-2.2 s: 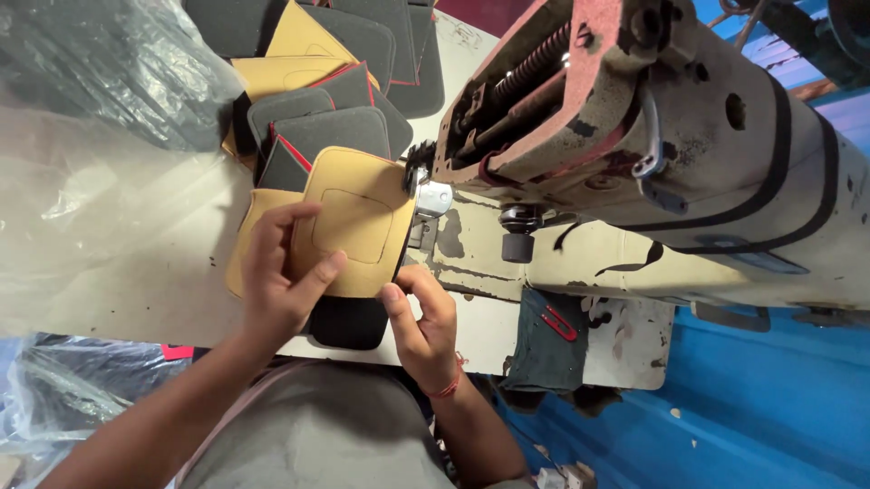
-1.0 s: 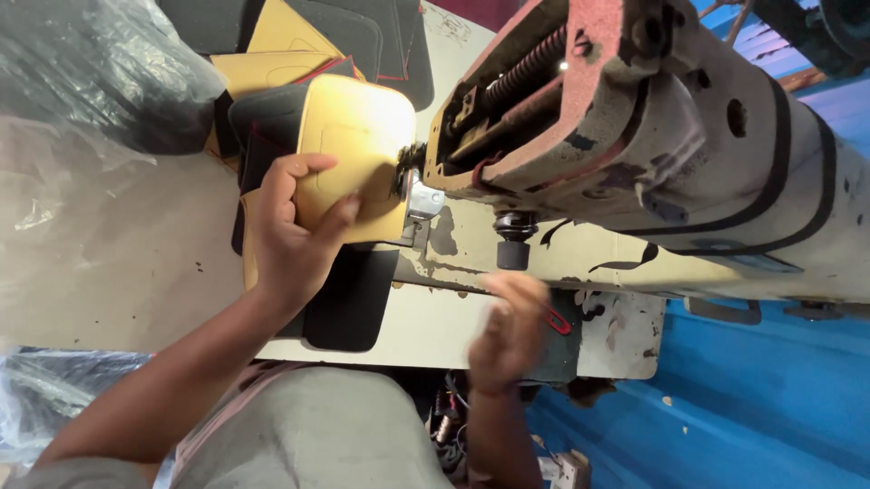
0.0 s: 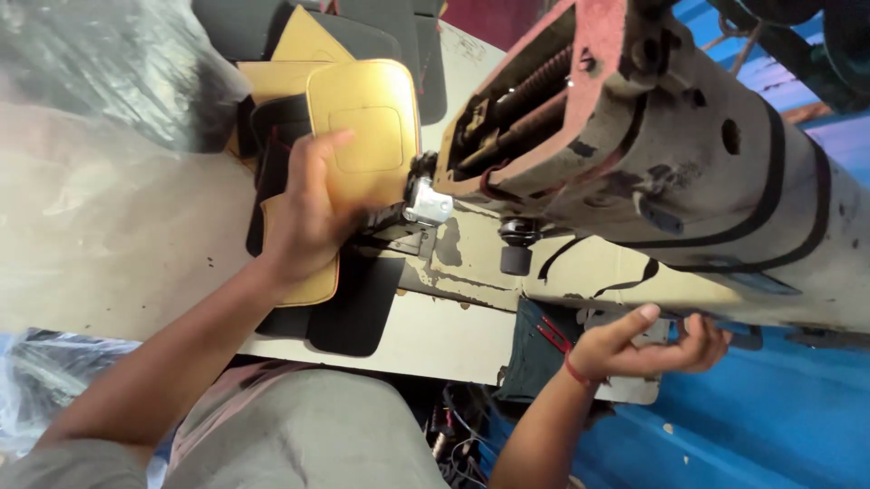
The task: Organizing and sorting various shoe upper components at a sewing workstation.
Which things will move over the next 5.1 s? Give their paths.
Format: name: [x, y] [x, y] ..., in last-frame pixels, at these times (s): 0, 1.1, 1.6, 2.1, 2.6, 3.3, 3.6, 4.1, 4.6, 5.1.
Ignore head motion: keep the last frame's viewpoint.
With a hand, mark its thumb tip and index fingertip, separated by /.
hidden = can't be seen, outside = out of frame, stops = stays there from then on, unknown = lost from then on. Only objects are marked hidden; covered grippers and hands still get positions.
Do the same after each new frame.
yellow and black stitched shoe tongue: [363, 136] [317, 289] stops
clear plastic bag of dark pieces: [106, 115] [106, 115] [106, 115] [49, 197] [39, 217] [80, 229] [93, 270] [110, 250] [78, 236] [9, 282]
left hand: [373, 193]/[343, 137] [306, 240]/[292, 199] unknown
right hand: [655, 310]/[690, 313] [334, 336]/[343, 303] [382, 342]/[380, 337] [262, 290]/[312, 214] [294, 195]/[276, 166] [351, 231]/[342, 213] [345, 259]/[365, 226] [243, 207]/[214, 178] [202, 252]/[217, 183] [282, 240]/[241, 242]

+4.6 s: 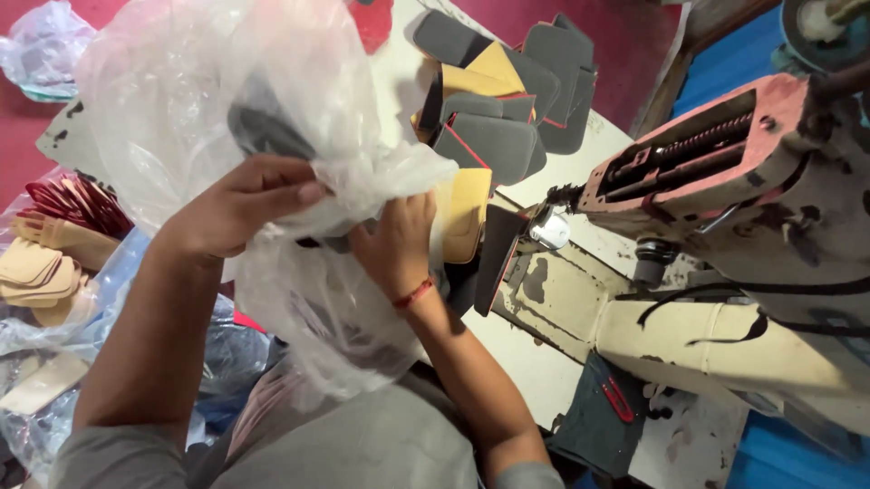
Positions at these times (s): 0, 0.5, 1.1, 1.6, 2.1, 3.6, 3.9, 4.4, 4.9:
clear plastic bag of dark pieces: [279, 177] [240, 194] [52, 284] [98, 122] [306, 109] [211, 51] stops
clear plastic bag for red and yellow pieces: [370, 27] [370, 27] [210, 127] [309, 303] [322, 331] [331, 169] [341, 166] [382, 165] [334, 160]
stack of red tongue pieces with black patches: hidden hidden [264, 78] [341, 199] [358, 236] [347, 99] [333, 180] stops
left hand: [302, 179]/[308, 184] [269, 294]/[194, 182] [234, 271]/[186, 194] [268, 117]/[214, 58] [253, 82]/[199, 10] [266, 118]/[225, 66] [248, 155]/[222, 105] [313, 228]/[314, 165] [311, 163]/[306, 120]
right hand: [342, 218]/[376, 163] [407, 224]/[372, 218] [242, 197]/[191, 155] [371, 368]/[387, 360] [434, 391]/[405, 365] [405, 56]/[431, 15] [377, 332]/[405, 244] [500, 186]/[483, 159] [332, 224]/[331, 185]

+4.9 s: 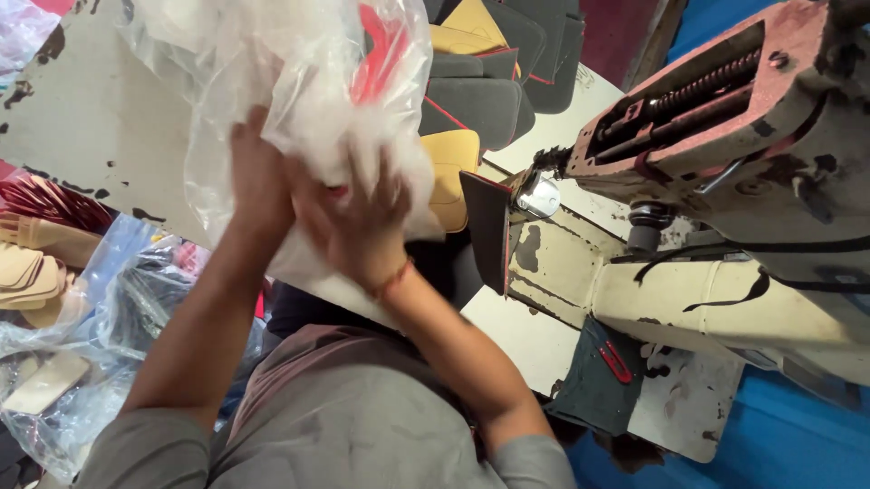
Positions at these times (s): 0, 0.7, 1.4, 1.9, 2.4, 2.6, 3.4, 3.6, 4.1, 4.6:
clear plastic bag for red and yellow pieces: [319, 136] [298, 149] [323, 148] [340, 142] [346, 134] [336, 130] [319, 143] [322, 145] [334, 142] [331, 165]
stack of red tongue pieces with black patches: [317, 155] [317, 155] [317, 155] [317, 155] [317, 155] [317, 155] [314, 164] [314, 165] [338, 167] [329, 201]
left hand: [295, 140]/[288, 94] [309, 195]/[306, 188] [276, 94]/[258, 39] [248, 56]/[266, 63] [228, 38]/[268, 28] [203, 9]/[232, 6] [300, 132]/[281, 104] [305, 131]/[294, 102] [327, 155]/[325, 83] [281, 139]/[307, 120]
right hand: [321, 203]/[317, 161] [413, 134]/[421, 114] [423, 71]/[405, 71] [343, 142]/[340, 111] [313, 104]/[352, 60] [340, 93]/[355, 55] [302, 123]/[335, 73] [310, 118]/[340, 71] [340, 89]/[355, 62] [354, 161]/[364, 120]

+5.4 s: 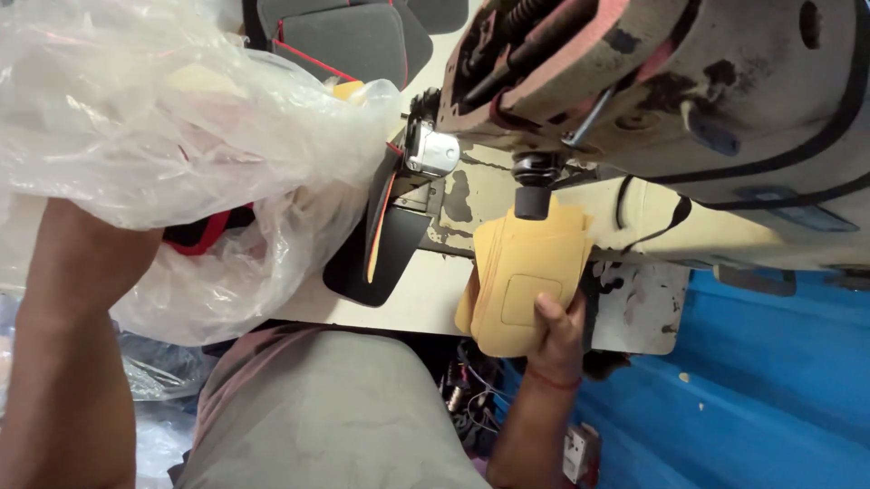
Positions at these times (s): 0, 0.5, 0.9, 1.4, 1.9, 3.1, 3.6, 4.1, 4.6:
clear plastic bag for red and yellow pieces: [190, 163] [196, 151] [198, 153] [195, 163] [191, 164] [201, 167] [191, 173] [221, 149] [179, 167]
stack of yellow tongue pieces: [527, 278] [500, 215] [493, 198] [472, 208] [476, 197] [473, 209] [490, 200] [478, 205] [478, 205]
left hand: [233, 67]/[262, 50] [225, 126]/[246, 107] [219, 125]/[237, 104] [226, 133]/[239, 111] [238, 137]/[247, 115] [264, 155]/[269, 133] [301, 92]/[304, 70] [258, 62]/[257, 39] [151, 112]/[154, 97]
right hand: [543, 297]/[544, 249] [457, 248]/[511, 214] [465, 222]/[511, 182] [426, 245]/[477, 196] [457, 241]/[486, 182] [453, 225]/[480, 193] [458, 230]/[482, 195] [383, 332]/[389, 316] [196, 183]/[196, 130]

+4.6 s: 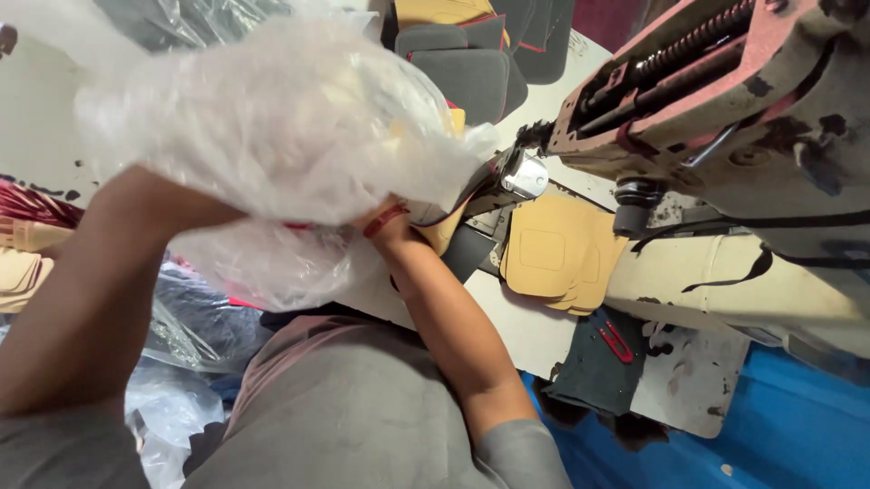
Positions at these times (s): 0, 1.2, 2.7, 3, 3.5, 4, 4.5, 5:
clear plastic bag for red and yellow pieces: [285, 149] [352, 162] [136, 321] [172, 303] hidden hidden hidden hidden
stack of red tongue pieces with black patches: hidden [273, 207] [546, 293] [556, 298] [553, 317] [535, 307] [507, 337] [510, 335]
left hand: [279, 97]/[283, 85] [327, 61]/outside [101, 323]/[120, 294] [151, 331]/[173, 306] [429, 378]/[469, 273] [471, 350]/[494, 268] [469, 362]/[492, 288] [480, 325]/[497, 295]
right hand: [293, 167]/[305, 121] [275, 226]/[277, 179] [556, 344]/[580, 303] [558, 339]/[597, 303] [565, 354]/[589, 294] [543, 341]/[640, 318] [516, 367]/[548, 326] [604, 429]/[624, 419]

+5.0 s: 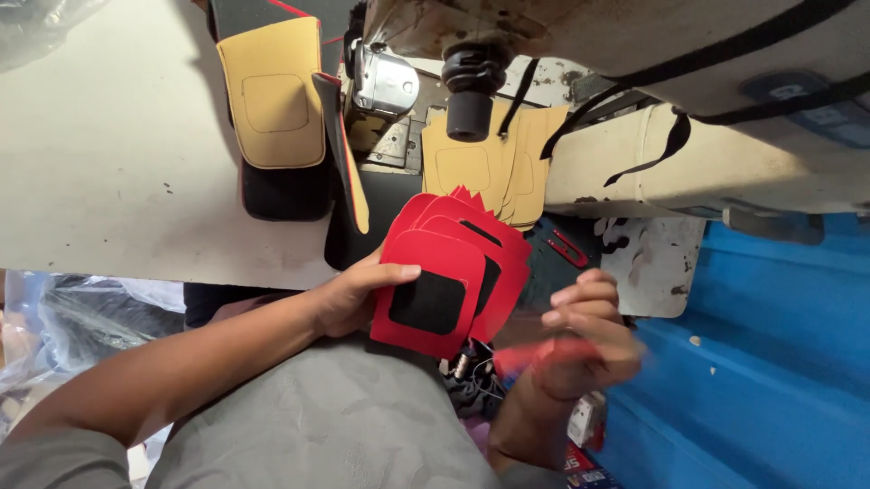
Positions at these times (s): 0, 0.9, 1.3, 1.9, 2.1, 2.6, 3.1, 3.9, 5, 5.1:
stack of red tongue pieces with black patches: [449, 276] [449, 255] [453, 259] [438, 294] [434, 300] [435, 302] [435, 297] [400, 300] [427, 273] [429, 275]
left hand: [414, 273]/[441, 234] [386, 235]/[431, 241] [393, 231]/[433, 238] [394, 231]/[443, 260] [399, 236]/[447, 254] [411, 271]/[452, 256] [406, 253]/[447, 257] [372, 243]/[438, 256] [414, 288]/[409, 217] [413, 287]/[410, 228]
right hand: [566, 354]/[589, 337] [440, 304]/[489, 259] [487, 335]/[494, 316] [466, 324]/[480, 290] [437, 354]/[458, 324] [430, 354]/[476, 271] [428, 362]/[452, 319] [393, 344]/[427, 259] [501, 264]/[463, 230] [500, 290]/[468, 246]

